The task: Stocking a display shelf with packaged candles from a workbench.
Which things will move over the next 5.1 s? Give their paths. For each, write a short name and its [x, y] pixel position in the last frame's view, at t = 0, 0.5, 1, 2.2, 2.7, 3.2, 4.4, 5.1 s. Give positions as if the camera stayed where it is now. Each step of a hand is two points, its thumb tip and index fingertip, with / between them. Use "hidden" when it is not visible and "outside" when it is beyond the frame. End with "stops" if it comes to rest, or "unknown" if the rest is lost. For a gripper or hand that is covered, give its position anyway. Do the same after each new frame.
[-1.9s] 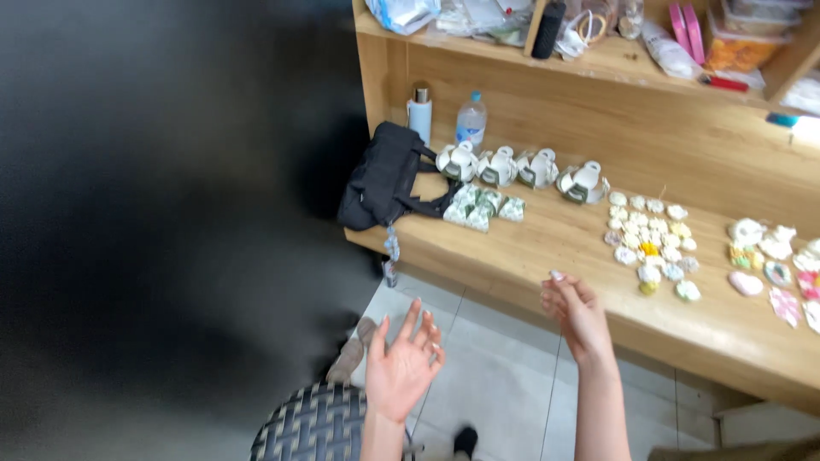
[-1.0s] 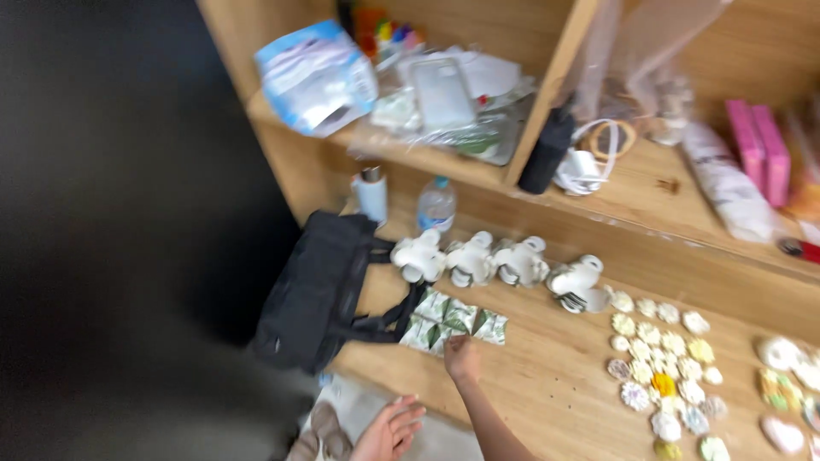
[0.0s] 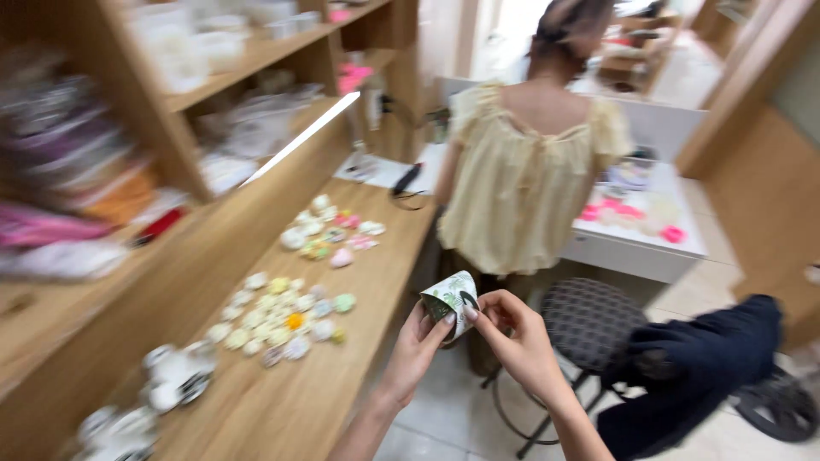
green and white leaf-print candle box: [450, 303] [763, 277] outside outside outside [770, 26] outside outside
left hand: [448, 316]/[447, 292] [730, 301]/[734, 288] outside outside outside [748, 52]/[731, 39] outside outside
right hand: [472, 315]/[475, 313] [763, 305]/[760, 306] outside outside outside [762, 56]/[754, 60] outside outside

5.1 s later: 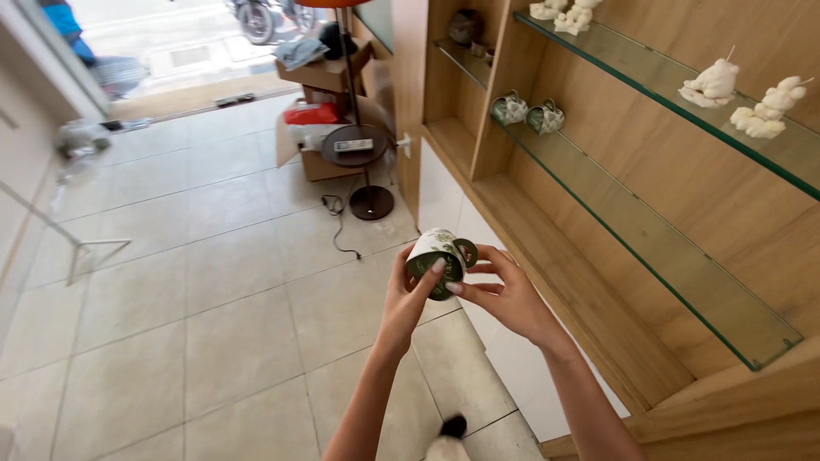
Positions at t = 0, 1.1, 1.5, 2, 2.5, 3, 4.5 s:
green and white leaf-print candle box: [438, 261] [466, 121] [499, 112] [511, 94] [508, 92] [508, 92] [448, 56]
left hand: [437, 264]/[427, 242] [471, 156]/[472, 140] [496, 145]/[500, 138] [498, 151]/[497, 130] [491, 151]/[492, 130] [486, 152]/[485, 134] [432, 99]/[451, 44]
right hand: [455, 287]/[462, 251] [467, 159]/[491, 134] [496, 142]/[521, 127] [513, 128]/[532, 108] [507, 132]/[544, 100] [521, 139]/[548, 110] [439, 82]/[456, 75]

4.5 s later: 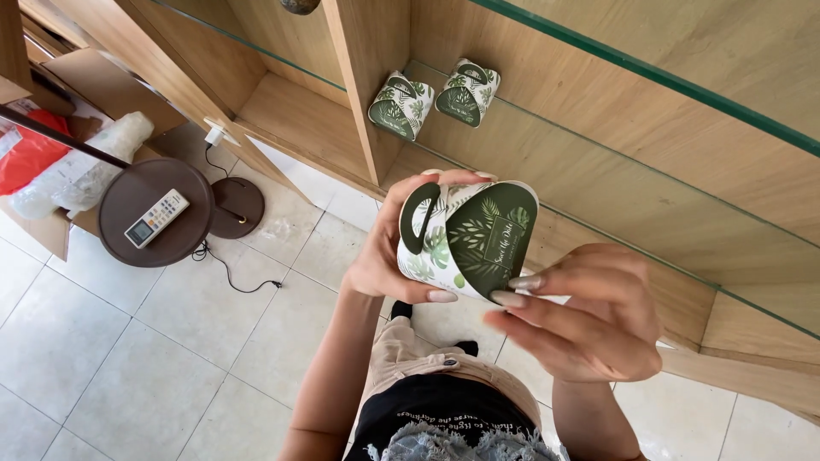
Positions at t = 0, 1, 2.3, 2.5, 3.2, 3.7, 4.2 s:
green and white leaf-print candle box: [468, 238] [452, 222] [243, 276] [308, 241] [431, 255] [408, 264] [406, 260]
green and white leaf-print candle box: [468, 92] [468, 92] [468, 92] [468, 92] [448, 102] [432, 108] [421, 94]
left hand: [448, 298]/[431, 180] [450, 273]/[428, 182] [246, 310]/[223, 254] [318, 269]/[285, 218] [445, 280]/[416, 239] [419, 288]/[392, 244] [417, 284]/[391, 242]
right hand: [483, 308]/[530, 294] [612, 215]/[594, 234] [310, 230]/[300, 218] [365, 226]/[356, 206] [459, 81]/[461, 80] [451, 87]/[439, 87] [428, 121]/[417, 76]

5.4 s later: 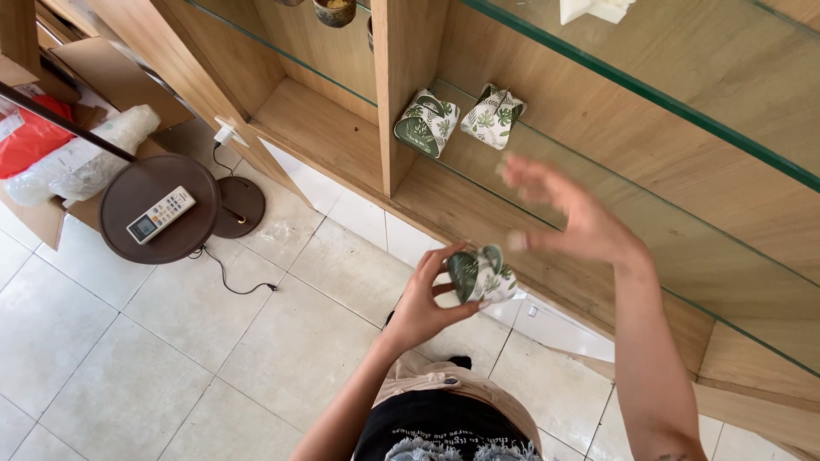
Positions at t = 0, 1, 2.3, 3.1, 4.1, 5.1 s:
green and white leaf-print candle box: [482, 275] [565, 230] [579, 219] [618, 199] [564, 146] [564, 146]
left hand: [480, 304]/[464, 244] [489, 213]/[482, 194] [460, 161]/[401, 123] [509, 158]/[519, 137] [428, 273]/[437, 263] [440, 314]/[446, 291]
right hand: [516, 246]/[506, 160] [542, 218]/[562, 167] [534, 223]/[578, 159] [557, 215]/[600, 162] [559, 231]/[632, 152] [574, 328]/[578, 310]

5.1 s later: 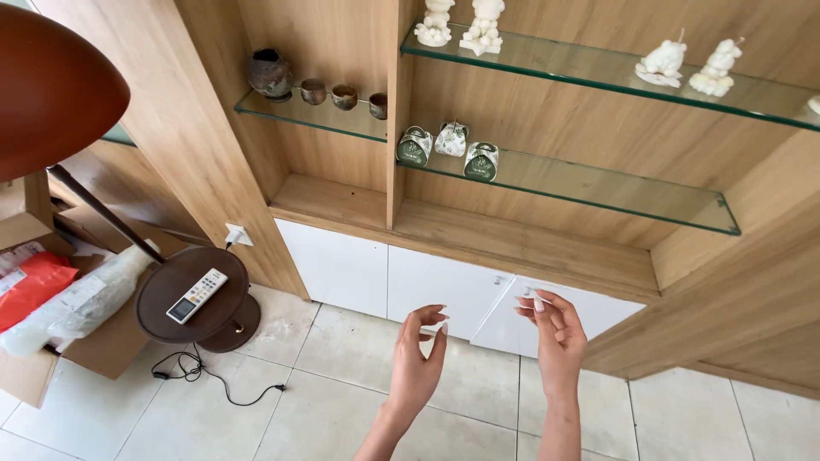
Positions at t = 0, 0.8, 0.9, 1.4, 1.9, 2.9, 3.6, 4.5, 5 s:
left hand: [443, 330]/[441, 310] [624, 442]/[627, 426] outside/[693, 455] outside outside outside outside outside unknown
right hand: [540, 305]/[537, 292] outside outside outside unknown

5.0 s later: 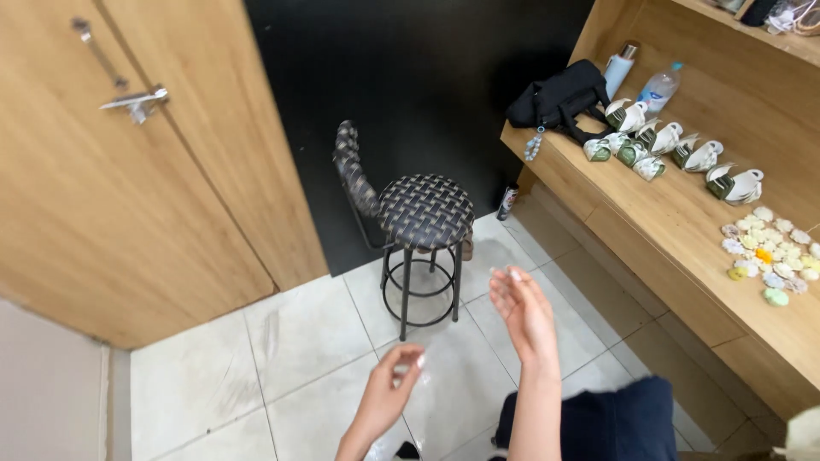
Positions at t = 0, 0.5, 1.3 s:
left hand: [420, 365]/[421, 354] [430, 225]/[445, 235] [484, 188]/[484, 186]
right hand: [518, 276]/[510, 270] [525, 199]/[520, 199] [565, 145]/[571, 137]

